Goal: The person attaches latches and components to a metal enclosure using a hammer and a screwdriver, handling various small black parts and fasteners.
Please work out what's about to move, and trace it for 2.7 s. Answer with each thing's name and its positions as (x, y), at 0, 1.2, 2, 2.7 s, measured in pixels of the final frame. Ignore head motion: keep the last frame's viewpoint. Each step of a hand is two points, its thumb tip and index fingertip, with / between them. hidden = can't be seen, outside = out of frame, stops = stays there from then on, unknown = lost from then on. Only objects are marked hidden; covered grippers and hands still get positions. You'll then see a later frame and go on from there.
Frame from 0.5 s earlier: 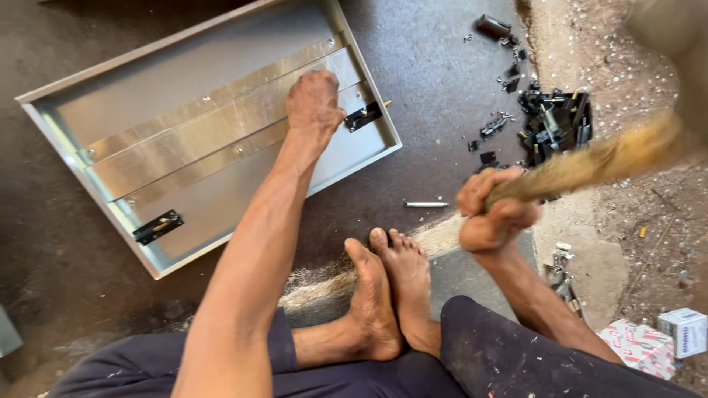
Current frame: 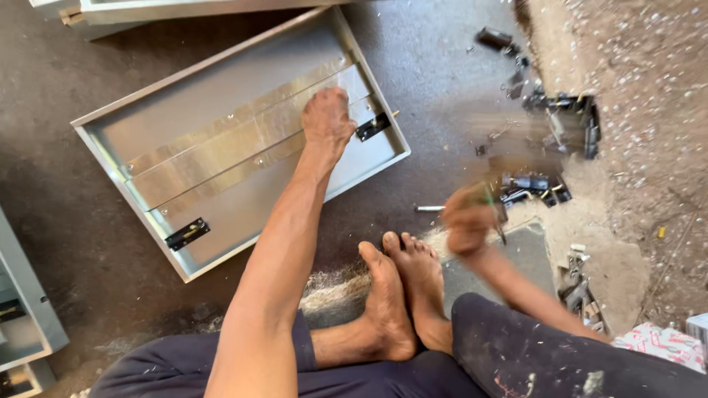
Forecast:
wooden-handled hammer: (503, 155) (414, 173) stops
metal enclosure panel with black latches: (241, 142) (177, 193) outside hidden
plain metal enclosure panel: hidden outside outside (158, 101)
left hand: (351, 122)/(344, 112) (225, 255)/(210, 244) outside (268, 207)/(249, 164)
right hand: (488, 189)/(499, 191) (329, 253)/(310, 243) (27, 52)/outside (278, 194)/(260, 182)

